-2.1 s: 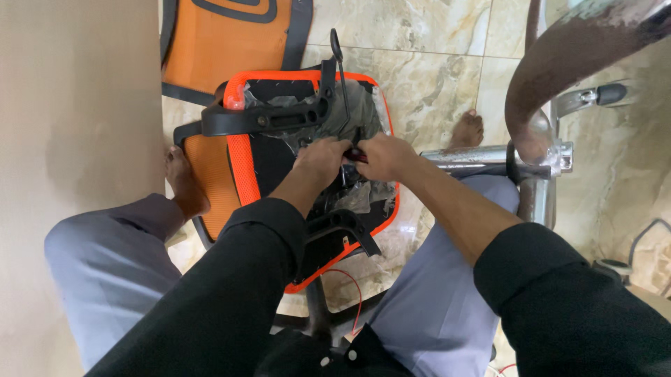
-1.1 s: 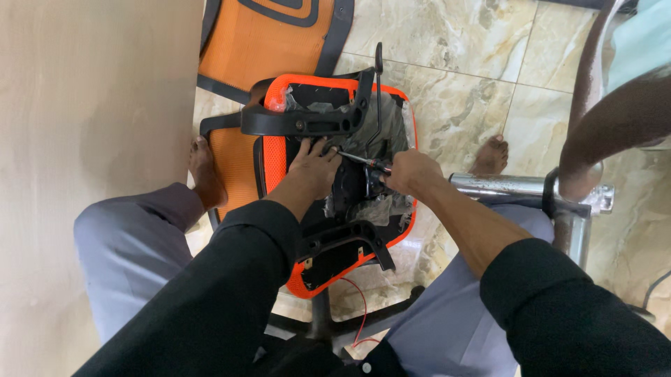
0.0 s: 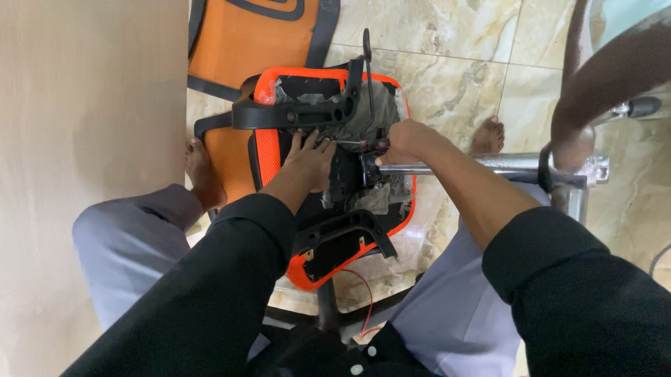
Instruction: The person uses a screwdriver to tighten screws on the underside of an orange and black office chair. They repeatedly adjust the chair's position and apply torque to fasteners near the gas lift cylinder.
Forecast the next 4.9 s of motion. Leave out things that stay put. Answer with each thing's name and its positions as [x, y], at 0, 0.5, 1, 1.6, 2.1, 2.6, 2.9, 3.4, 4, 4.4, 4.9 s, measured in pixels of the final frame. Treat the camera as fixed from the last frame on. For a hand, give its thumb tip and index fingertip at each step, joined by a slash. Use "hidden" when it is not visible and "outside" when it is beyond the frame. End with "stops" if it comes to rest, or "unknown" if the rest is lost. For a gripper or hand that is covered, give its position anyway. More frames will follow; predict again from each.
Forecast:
red and black screwdriver: [372, 145] [373, 152] [372, 153] [383, 152] [373, 151] [377, 148] [373, 145] [372, 147] [383, 142] [390, 139] [392, 141]
left hand: [318, 178]/[332, 141] [328, 178]/[330, 140] [342, 179]/[351, 137] [338, 168]/[342, 148] [333, 177]/[347, 139] [332, 178]/[347, 138] [332, 178]/[345, 137] [330, 179]/[341, 140] [374, 151]/[376, 142] [386, 151]/[387, 141] [378, 156]/[385, 140]
right hand: [381, 166]/[402, 154] [381, 172]/[394, 160] [374, 161]/[384, 155] [381, 173]/[402, 165] [377, 162]/[389, 154] [376, 163]/[392, 157] [377, 155]/[388, 147] [379, 141]/[386, 153] [390, 132]/[387, 141] [393, 146]/[391, 137] [399, 138]/[398, 143]

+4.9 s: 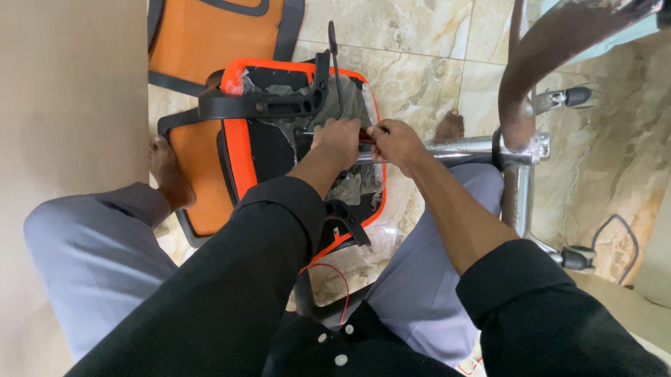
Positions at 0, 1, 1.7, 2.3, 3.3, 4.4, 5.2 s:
left hand: [350, 148]/[356, 132] [306, 156]/[322, 132] [306, 162]/[317, 129] [343, 143]/[347, 124] [339, 145]/[338, 130] [338, 137]/[338, 122] [342, 144]/[349, 134]
right hand: [369, 130]/[368, 135] [371, 118]/[370, 139] [366, 130]/[367, 133] [356, 130]/[355, 122] [371, 120]/[370, 132] [359, 121]/[362, 123] [363, 129]/[366, 129]

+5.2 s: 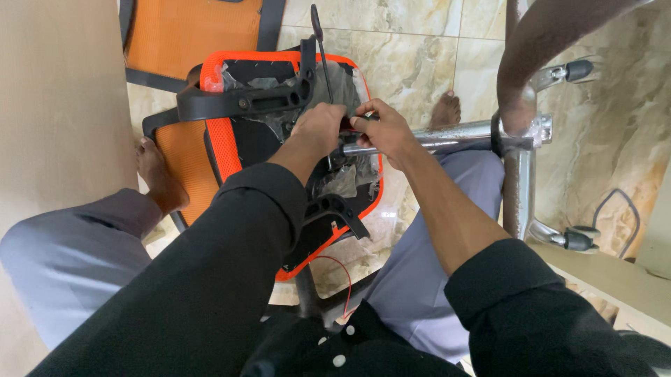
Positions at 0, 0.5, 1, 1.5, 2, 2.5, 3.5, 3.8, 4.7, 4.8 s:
right hand: [352, 117]/[356, 116] [354, 121]/[354, 115] [359, 134]/[357, 124] [354, 125]/[355, 115] [351, 121]/[355, 114] [355, 123]/[354, 115] [356, 112]/[360, 119] [366, 104]/[363, 111] [358, 104]/[360, 111] [363, 100]/[362, 117]

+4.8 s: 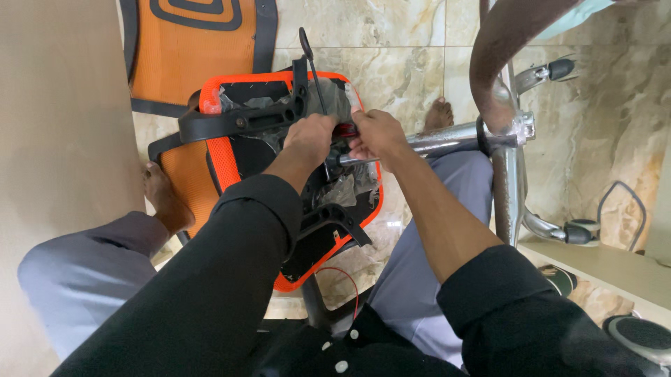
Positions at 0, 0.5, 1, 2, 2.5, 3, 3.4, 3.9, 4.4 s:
right hand: [355, 112]/[356, 128] [356, 115]/[353, 129] [353, 131]/[353, 125] [354, 121]/[355, 130] [353, 127]/[354, 126] [345, 133]/[345, 126] [352, 137]/[352, 127] [341, 136]/[347, 127] [341, 131]/[343, 126]

